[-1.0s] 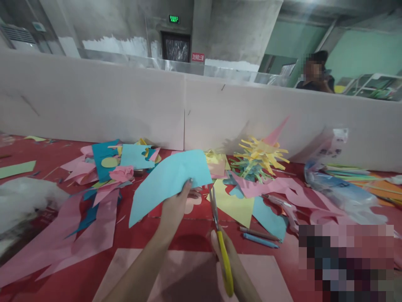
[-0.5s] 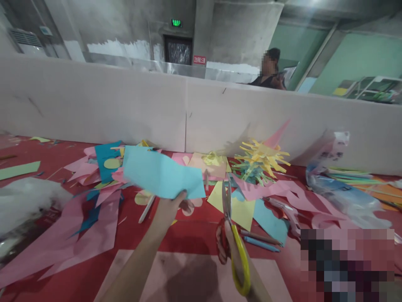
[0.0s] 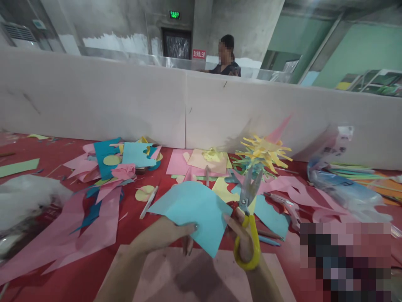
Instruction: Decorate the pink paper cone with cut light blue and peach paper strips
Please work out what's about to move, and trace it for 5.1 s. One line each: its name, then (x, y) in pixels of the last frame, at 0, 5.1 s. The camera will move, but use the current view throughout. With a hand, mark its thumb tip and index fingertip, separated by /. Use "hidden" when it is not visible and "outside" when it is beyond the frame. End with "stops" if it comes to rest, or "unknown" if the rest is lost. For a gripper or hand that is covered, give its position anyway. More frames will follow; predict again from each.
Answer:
light blue paper sheet: (193, 210) (219, 164)
left hand: (195, 225)/(189, 248) (212, 183)/(212, 174)

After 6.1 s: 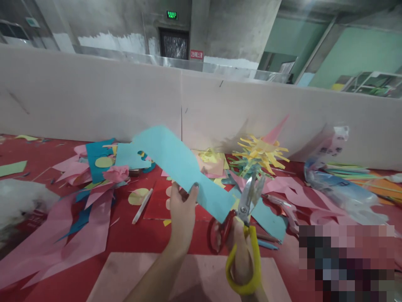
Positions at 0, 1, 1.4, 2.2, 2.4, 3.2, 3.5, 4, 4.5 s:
light blue paper sheet: (182, 166) (163, 186) (162, 192) (162, 190) (171, 198) (183, 194) (174, 190) (175, 194) (172, 181)
yellow-handled scissors: (242, 221) (221, 236) (224, 235) (235, 224) (238, 212) (237, 216) (237, 215) (248, 213) hidden
left hand: (197, 184)/(191, 181) (189, 188)/(189, 187) (194, 195)/(195, 196) (192, 196)/(193, 196) (198, 207)/(197, 202) (173, 199)/(180, 216) (174, 200)/(181, 205) (186, 200)/(186, 199) (184, 192)/(185, 190)
right hand: (230, 219)/(217, 224) (211, 240)/(209, 249) (213, 232)/(213, 250) (219, 218)/(218, 227) (217, 206)/(223, 213) (216, 207)/(223, 212) (214, 208)/(224, 214) (226, 205)/(230, 209) unknown

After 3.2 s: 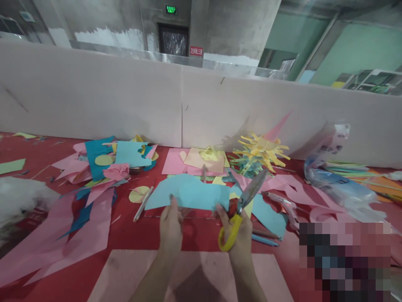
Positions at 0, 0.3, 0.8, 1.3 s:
light blue paper sheet: (184, 192) (175, 188) (176, 191) (173, 179)
yellow-handled scissors: (239, 213) (239, 213) (249, 210) hidden
left hand: (175, 197)/(182, 214) (175, 197)/(182, 202) (188, 198)/(188, 196) (185, 190)/(186, 188)
right hand: (217, 205)/(224, 210) (215, 205)/(225, 212) (227, 203)/(232, 206) unknown

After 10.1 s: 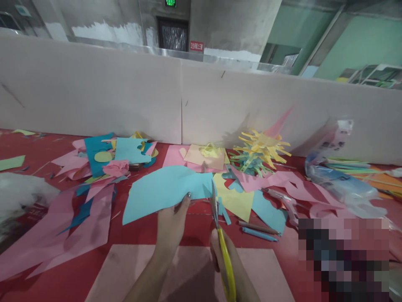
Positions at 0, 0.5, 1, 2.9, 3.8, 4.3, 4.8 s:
light blue paper sheet: (166, 188) (168, 190) (162, 186) (153, 195) (158, 192) (166, 192) (152, 185)
yellow-handled scissors: hidden (220, 225) (214, 234) (212, 231) (212, 237) (213, 236) hidden
left hand: (191, 194)/(190, 192) (191, 199)/(191, 198) (185, 190)/(187, 188) (174, 198)/(176, 198) (191, 194)/(191, 193) (192, 197)/(191, 195) (178, 187)/(179, 188)

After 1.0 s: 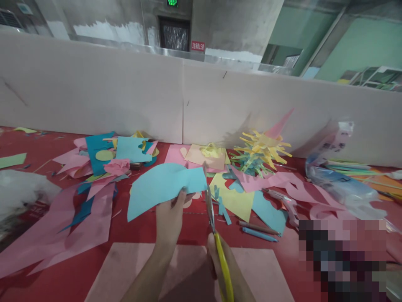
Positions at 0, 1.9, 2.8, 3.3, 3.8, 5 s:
light blue paper sheet: (163, 185) (154, 193) (159, 191) (168, 191) (154, 183) (165, 189)
left hand: (186, 189)/(188, 187) (175, 197)/(177, 197) (192, 194)/(192, 193) (193, 196)/(192, 195) (179, 186)/(180, 187) (195, 195)/(193, 195)

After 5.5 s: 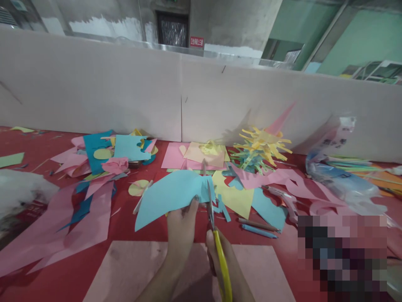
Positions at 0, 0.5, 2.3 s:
light blue paper sheet: (172, 191) (168, 189) (165, 242)
left hand: (198, 197)/(199, 199) (193, 193)/(194, 192) (184, 253)/(186, 273)
right hand: (208, 229)/(205, 239) (207, 232)/(204, 245) (207, 237)/(217, 247)

